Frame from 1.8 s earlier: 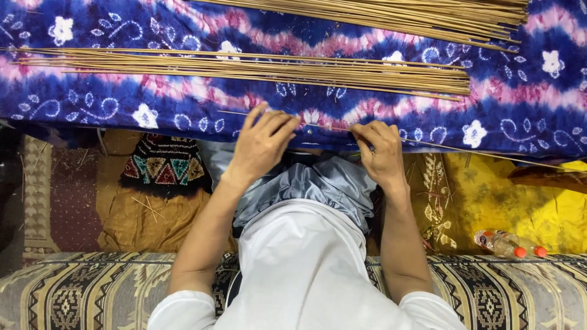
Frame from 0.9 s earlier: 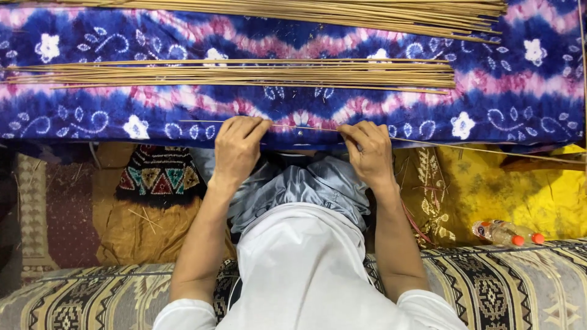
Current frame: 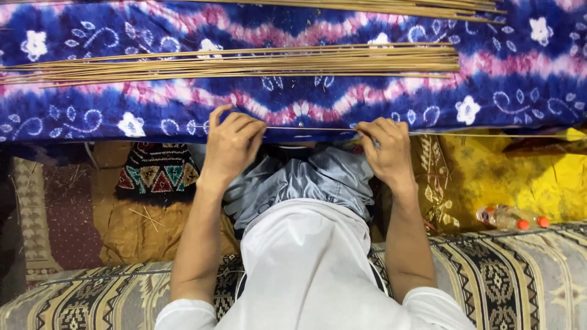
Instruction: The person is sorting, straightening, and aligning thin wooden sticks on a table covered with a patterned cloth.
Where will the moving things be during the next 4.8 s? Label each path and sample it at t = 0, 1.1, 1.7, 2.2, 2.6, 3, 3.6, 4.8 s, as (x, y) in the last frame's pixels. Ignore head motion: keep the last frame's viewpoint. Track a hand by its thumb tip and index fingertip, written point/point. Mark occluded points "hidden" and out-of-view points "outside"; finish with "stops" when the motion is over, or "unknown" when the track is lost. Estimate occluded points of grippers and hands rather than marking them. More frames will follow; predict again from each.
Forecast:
left hand: (263, 128)/(264, 128) (257, 138)/(257, 138) (257, 138)/(257, 138) (268, 142)/(266, 141) (266, 140)/(267, 137) (268, 128)/(268, 127) (270, 135)/(271, 132) (274, 135)/(272, 134)
right hand: (361, 133)/(356, 130) (356, 136)/(344, 132) (354, 133)/(340, 131) (336, 141)/(324, 140) (340, 136)/(327, 134) (340, 130)/(327, 127) (340, 135)/(327, 134) (339, 134)/(328, 133)

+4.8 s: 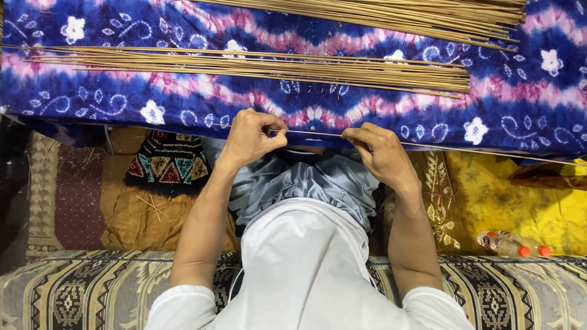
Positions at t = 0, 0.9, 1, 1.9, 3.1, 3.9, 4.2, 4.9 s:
thin wooden stick: (405, 143) (405, 140) (405, 140) (405, 148) (403, 136) (398, 133) (403, 139) (411, 142)
left hand: (288, 132)/(286, 132) (299, 132)/(299, 132) (298, 132)/(298, 131) (302, 137)/(304, 138) (300, 132)/(301, 124) (297, 131)/(299, 130) (295, 132)/(297, 132) (295, 137)/(300, 136)
right hand: (350, 137)/(340, 136) (331, 138)/(326, 133) (333, 136)/(325, 132) (337, 141)/(327, 143) (341, 132)/(333, 129) (335, 132)/(328, 132) (335, 134)/(330, 136) (334, 137)/(330, 140)

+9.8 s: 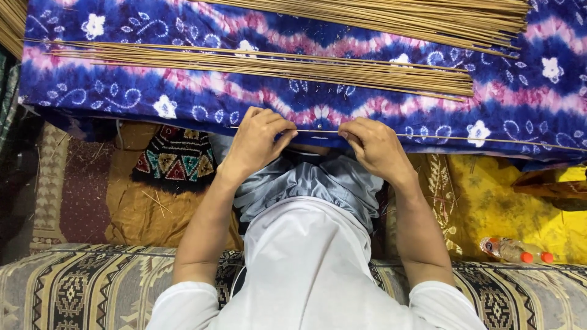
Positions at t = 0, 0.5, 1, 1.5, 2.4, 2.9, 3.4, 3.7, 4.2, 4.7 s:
thin wooden stick: (409, 137) (405, 131) (403, 128) (405, 135) (402, 130) (405, 137) (402, 136) (399, 133) (397, 128) (402, 133)
left hand: (293, 134)/(294, 130) (302, 131)/(304, 127) (303, 129)/(304, 126) (303, 131)/(307, 131) (314, 128)/(315, 116) (310, 130)/(313, 130) (298, 130)/(302, 129) (302, 125)/(306, 126) (305, 123)/(308, 124) (307, 128)/(308, 130)
right hand: (342, 132)/(338, 132) (339, 131)/(334, 129) (339, 130)/(335, 127) (342, 134)/(335, 135) (341, 127)/(334, 126) (337, 134)/(330, 133) (335, 132)/(331, 130) (320, 127)/(321, 130) (322, 126)/(324, 129) (325, 130)/(327, 134)

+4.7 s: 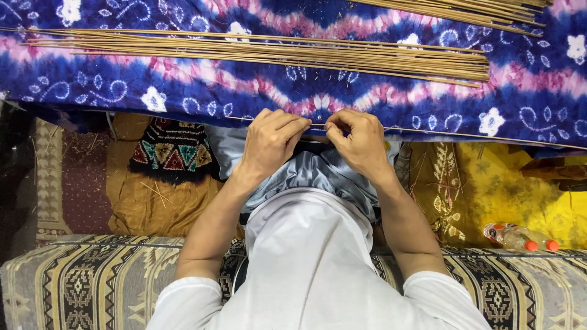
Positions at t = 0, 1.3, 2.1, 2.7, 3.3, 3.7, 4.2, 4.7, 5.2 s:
thin wooden stick: (409, 130) (398, 122) (386, 129) (363, 123) (304, 119) (270, 99) (239, 108) (216, 119) (213, 133)
left hand: (305, 124)/(307, 127) (279, 111)/(279, 112) (290, 124)/(291, 122) (244, 108)/(244, 110) (298, 120)/(299, 117) (244, 98)/(242, 98) (313, 114)/(313, 114) (296, 127)/(296, 124) (307, 147)/(304, 150)
right hand: (326, 125)/(327, 129) (355, 120)/(356, 121) (358, 126)/(360, 130) (371, 122)/(375, 127) (334, 121)/(337, 122) (382, 109)/(385, 111) (338, 115)/(343, 116) (355, 124)/(359, 128) (338, 146)/(337, 148)

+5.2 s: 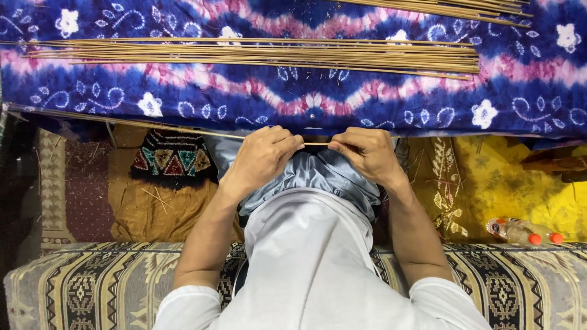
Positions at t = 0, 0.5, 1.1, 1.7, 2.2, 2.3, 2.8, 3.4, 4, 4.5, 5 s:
thin wooden stick: (206, 133) (203, 129) (208, 93) (226, 54) hidden hidden hidden hidden hidden hidden hidden
thin wooden stick: hidden hidden hidden hidden hidden hidden outside outside outside (360, 8) (348, 96)
left hand: (299, 144)/(297, 147) (300, 134)/(294, 137) (276, 100)/(276, 100) (288, 56)/(292, 55) (296, 38)/(295, 32) (297, 22)/(295, 17) outside outside outside (297, 7)/(302, 3) (298, 92)/(306, 89)
right hand: (330, 142)/(329, 144) (335, 134)/(341, 140) (373, 102)/(373, 101) (406, 58)/(408, 62) (401, 37)/(403, 35) (383, 29)/(386, 28) outside outside outside (351, 10)/(354, 9) (333, 99)/(333, 95)

